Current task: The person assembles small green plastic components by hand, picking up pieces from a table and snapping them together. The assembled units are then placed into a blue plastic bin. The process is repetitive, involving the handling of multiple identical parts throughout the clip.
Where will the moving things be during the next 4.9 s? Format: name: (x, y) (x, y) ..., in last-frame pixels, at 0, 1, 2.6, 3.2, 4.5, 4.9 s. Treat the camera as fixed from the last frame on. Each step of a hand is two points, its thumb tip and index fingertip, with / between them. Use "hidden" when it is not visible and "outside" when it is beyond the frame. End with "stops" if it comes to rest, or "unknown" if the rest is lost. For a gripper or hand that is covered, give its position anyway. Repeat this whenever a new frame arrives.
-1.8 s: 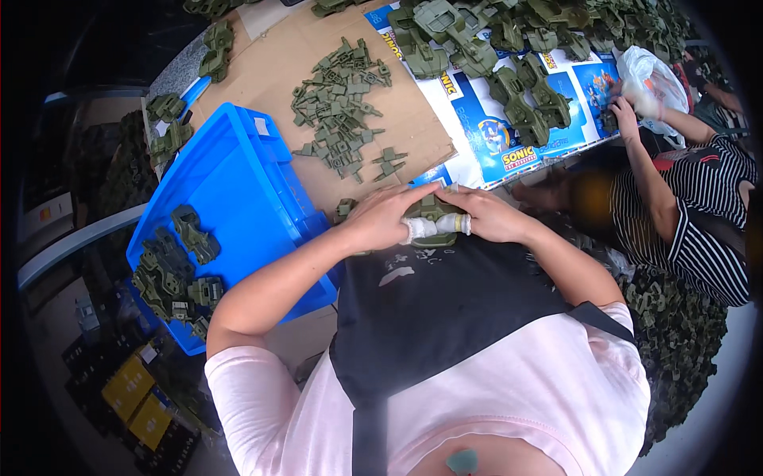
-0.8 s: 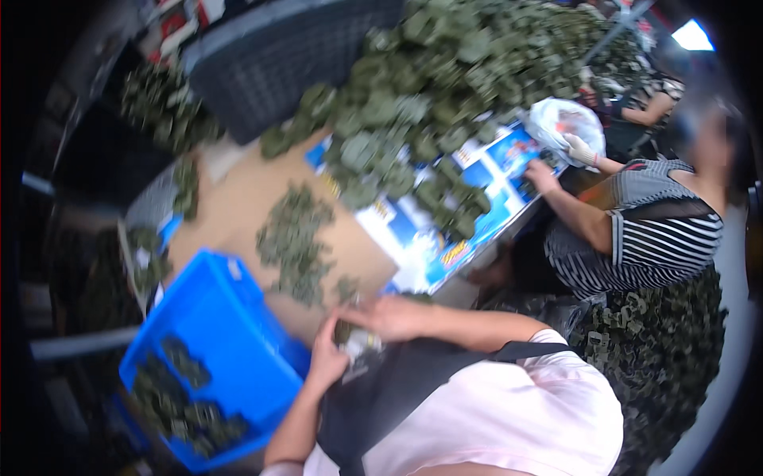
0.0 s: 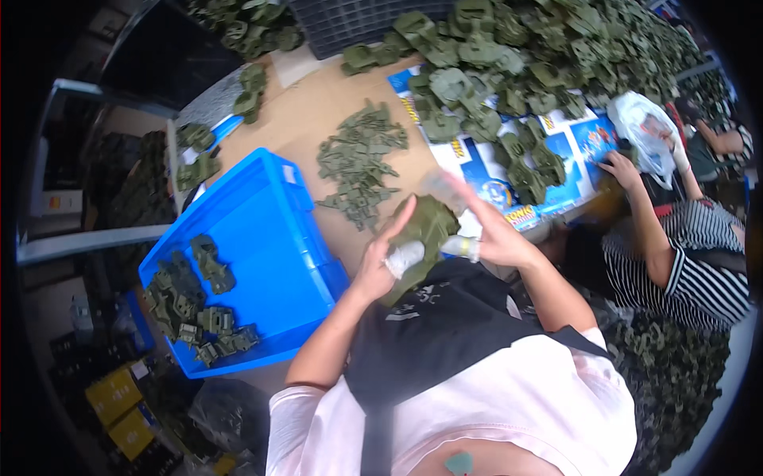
green toy jeep body with chassis: (416, 244) (555, 149) hidden hidden hidden hidden
green toy jeep chassis: (212, 263) (198, 272) (329, 233) (378, 250) (376, 252) (368, 237)
small green plastic gun piece: (402, 219) (402, 219) (404, 219) (438, 269) (401, 202) hidden
left hand: (422, 247)/(411, 198) (249, 225)/(204, 230) (305, 237)/(331, 212) (379, 236)/(379, 217) (372, 230)/(374, 224) (353, 220)/(369, 215)
right hand: (445, 242)/(443, 176) (555, 163)/(572, 149) (427, 231)/(417, 216) (454, 272)/(447, 268) (434, 225)/(416, 205) (425, 214)/(413, 198)

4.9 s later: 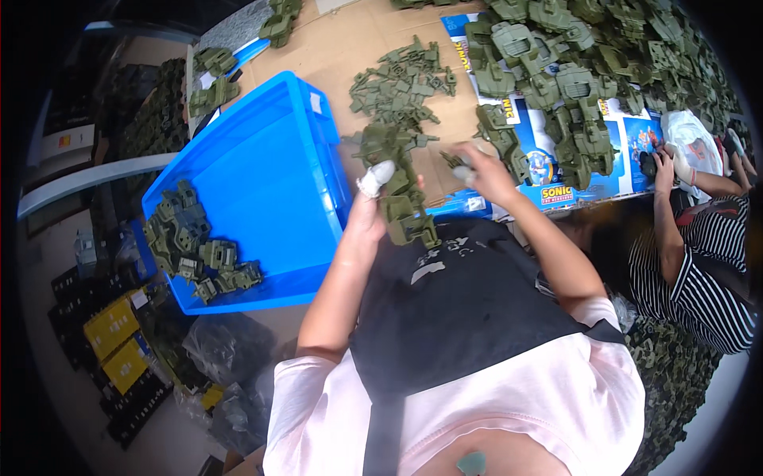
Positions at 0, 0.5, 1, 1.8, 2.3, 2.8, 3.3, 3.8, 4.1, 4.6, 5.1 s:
green toy jeep chassis: (398, 186) (437, 203) (446, 209) (429, 176) (425, 169) (446, 225) (448, 225) (447, 229) (450, 224) (462, 228) (465, 223)
green toy jeep body shell: (503, 142) (503, 142) (503, 142) (429, 163) (426, 160) (447, 220) (449, 221) (448, 224) (451, 220) (463, 223) (465, 219)
small green plastic gun piece: (453, 159) (461, 239) (462, 227) hidden hidden hidden hidden hidden hidden hidden hidden
left hand: (384, 164)/(401, 161) (438, 180)/(448, 184) (456, 187)/(464, 186) (441, 167)/(408, 132) (403, 161)/(371, 126) (441, 230)/(480, 195) (449, 231)/(480, 198) (444, 232)/(476, 200) (451, 237)/(476, 202) (438, 247)/(433, 185) (443, 246)/(445, 180)
right hand: (462, 170)/(453, 150) (474, 249)/(465, 236) (483, 247)/(461, 241) (454, 216)/(463, 163) (466, 206)/(465, 162) (495, 232)/(482, 203) (483, 237)/(476, 209) (484, 241)/(478, 207) (482, 239)/(478, 207) (441, 248)/(432, 188) (471, 224)/(445, 170)

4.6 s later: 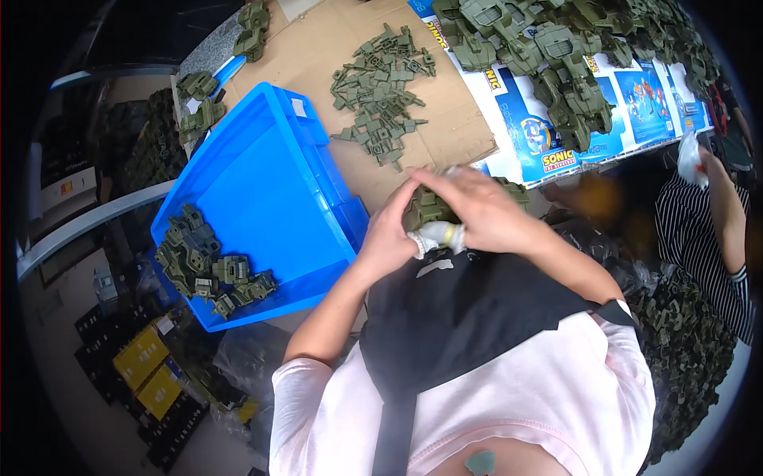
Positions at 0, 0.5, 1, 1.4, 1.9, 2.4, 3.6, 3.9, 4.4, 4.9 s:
green toy jeep chassis: (459, 208) (460, 203) (483, 216) (484, 207) (630, 96) hidden hidden hidden hidden hidden
green toy jeep body shell: (459, 203) (458, 200) (499, 214) (505, 204) (630, 94) hidden hidden hidden hidden hidden
green toy jeep chassis: hidden hidden hidden hidden hidden (185, 280) (327, 216) (364, 189) (425, 170) (408, 191)
small green plastic gun piece: hidden hidden hidden hidden hidden hidden hidden (419, 53) (462, 125) (432, 131)
left hand: (438, 232)/(422, 169) (443, 229)/(432, 162) (464, 215)/(462, 167) (445, 237)/(414, 138) (393, 176)/(351, 132) (197, 287)/(177, 302) (306, 237)/(342, 197) (343, 181)/(351, 160) (443, 161)/(438, 134) (424, 192)/(411, 150)
right hand: (440, 232)/(420, 173) (467, 202)/(428, 152) (511, 240)/(488, 150) (526, 226)/(530, 171) (639, 124)/(643, 112) (632, 100)/(639, 84) (465, 118)/(465, 90) (430, 68)/(425, 58) (487, 145)/(464, 128) (464, 137)/(433, 134)

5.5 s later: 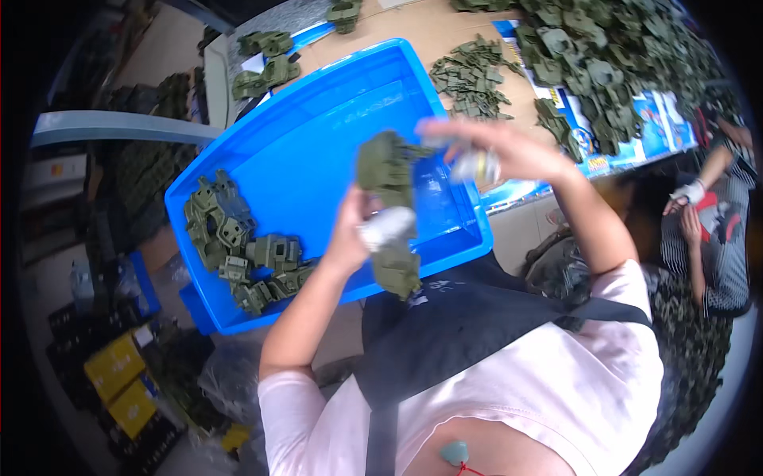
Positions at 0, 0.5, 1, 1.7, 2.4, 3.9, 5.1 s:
green toy jeep chassis: (390, 214) (293, 222) (321, 214) (284, 212) (348, 182) (603, 138) (624, 156)
green toy jeep body shell: (558, 129) (558, 129) (558, 129) (558, 129) (547, 129) (607, 133) (629, 150)
small green plastic gun piece: (420, 151) (295, 163) (340, 162) hidden hidden hidden hidden
small green plastic gun piece: hidden (495, 140) (338, 244) (291, 236) hidden hidden hidden
left hand: (390, 203)/(381, 170) (267, 192)/(295, 184) (308, 188)/(335, 189) (274, 194)/(289, 187) (325, 162)/(357, 153) (615, 139)/(618, 89) (610, 176)/(604, 133)
right hand: (464, 149)/(439, 131) (499, 155)/(498, 133) (357, 259)/(349, 250) (307, 256)/(297, 247) (553, 169)/(568, 140) (626, 163)/(616, 131) (625, 175)/(616, 128)

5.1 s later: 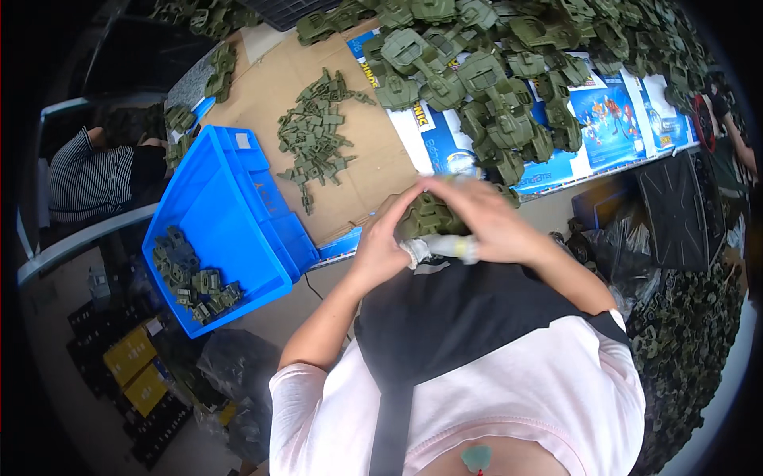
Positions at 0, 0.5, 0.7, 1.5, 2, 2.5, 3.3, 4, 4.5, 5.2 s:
green toy jeep chassis: (453, 215) (448, 216) (447, 199) (494, 208) (623, 138) hidden hidden hidden hidden hidden
green toy jeep body shell: (453, 211) (471, 215) (515, 204) (517, 206) (620, 138) hidden hidden hidden hidden hidden
green toy jeep chassis: hidden hidden hidden hidden hidden (175, 281) (217, 271) (249, 274) (280, 263) (304, 273)
green toy jeep body shell: hidden hidden hidden hidden hidden hidden (250, 247) (422, 148) stops
small green plastic gun piece: hidden hidden hidden hidden hidden hidden hidden hidden (294, 214) (323, 227)
left hand: (429, 242)/(420, 185) (439, 241)/(431, 185) (439, 207)/(384, 139) (465, 233)/(455, 161) (316, 181)/(269, 161) (188, 274)/(171, 280) (234, 294)/(185, 288) (224, 281)/(246, 250) (269, 253)/(274, 226) (318, 267)/(314, 237)
right hand: (441, 247)/(428, 181) (471, 214)/(434, 169) (475, 218)/(484, 130) (532, 233)/(533, 186) (621, 154)/(631, 152) (582, 134)/(589, 113) (244, 277)/(234, 237) (373, 186)/(359, 172) (307, 224)/(296, 212) (350, 231)/(321, 231)

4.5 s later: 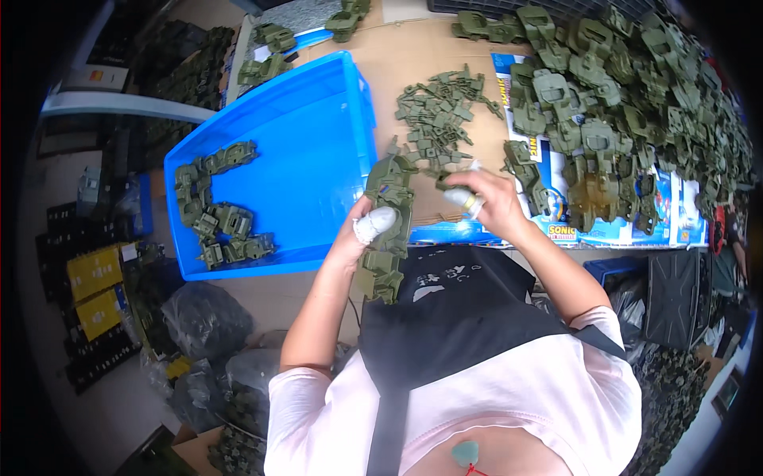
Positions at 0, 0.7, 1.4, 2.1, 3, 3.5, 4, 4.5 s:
green toy jeep chassis: (387, 226) (419, 245) (347, 219) (494, 230) (496, 239) (467, 197) (484, 188) (502, 201)
green toy jeep body shell: (526, 175) (526, 175) (526, 175) (526, 175) (526, 175) (523, 174) (477, 180) (489, 194)
small green plastic gun piece: (442, 181) (455, 207) (352, 163) (529, 197) (529, 210) (493, 157) hidden hidden
small green plastic gun piece: hidden (398, 148) (390, 142) (510, 259) (512, 268) hidden hidden hidden
left hand: (389, 209)/(388, 185) (444, 243)/(441, 212) (325, 198)/(350, 189) (512, 202)/(512, 204) (513, 213)/(517, 220) (460, 174)/(476, 183) (498, 190)/(473, 150) (522, 214)/(495, 139)
right hand: (451, 197)/(448, 180) (477, 221)/(456, 209) (398, 146)/(387, 141) (520, 278)/(513, 267) (522, 285)/(513, 277) (532, 209)/(547, 173) (503, 235)/(514, 189) (527, 236)/(531, 195)

